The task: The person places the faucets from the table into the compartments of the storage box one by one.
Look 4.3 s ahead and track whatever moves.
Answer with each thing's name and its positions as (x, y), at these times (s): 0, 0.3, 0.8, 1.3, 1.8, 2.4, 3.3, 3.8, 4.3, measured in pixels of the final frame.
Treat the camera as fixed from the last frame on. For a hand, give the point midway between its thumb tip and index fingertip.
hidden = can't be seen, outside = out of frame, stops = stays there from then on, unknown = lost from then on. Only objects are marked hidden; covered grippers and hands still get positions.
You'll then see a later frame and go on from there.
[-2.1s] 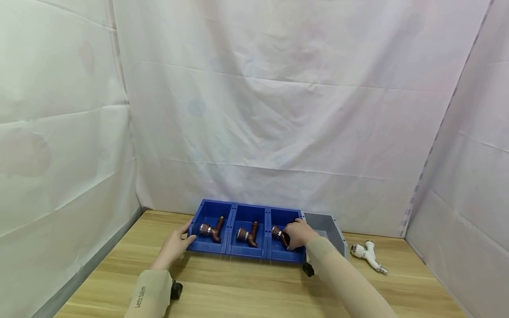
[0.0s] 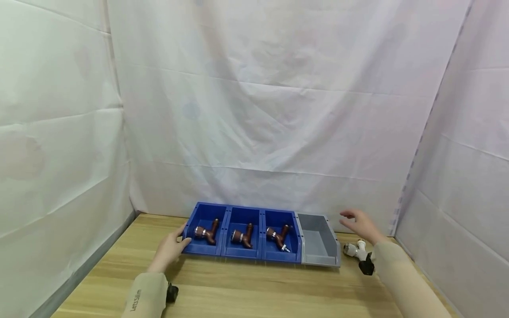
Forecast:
right hand: (341, 219) (352, 224) (359, 243) (356, 250) (357, 252) stops

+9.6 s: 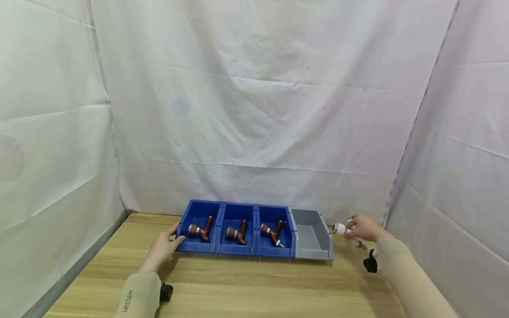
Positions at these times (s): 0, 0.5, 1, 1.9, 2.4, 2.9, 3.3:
white plastic faucet: (350, 233) (348, 231) (346, 229) (339, 227) (335, 228) (333, 227) hidden
right hand: (346, 237) (344, 235) (343, 233) (335, 232) (332, 232) (330, 231) unknown

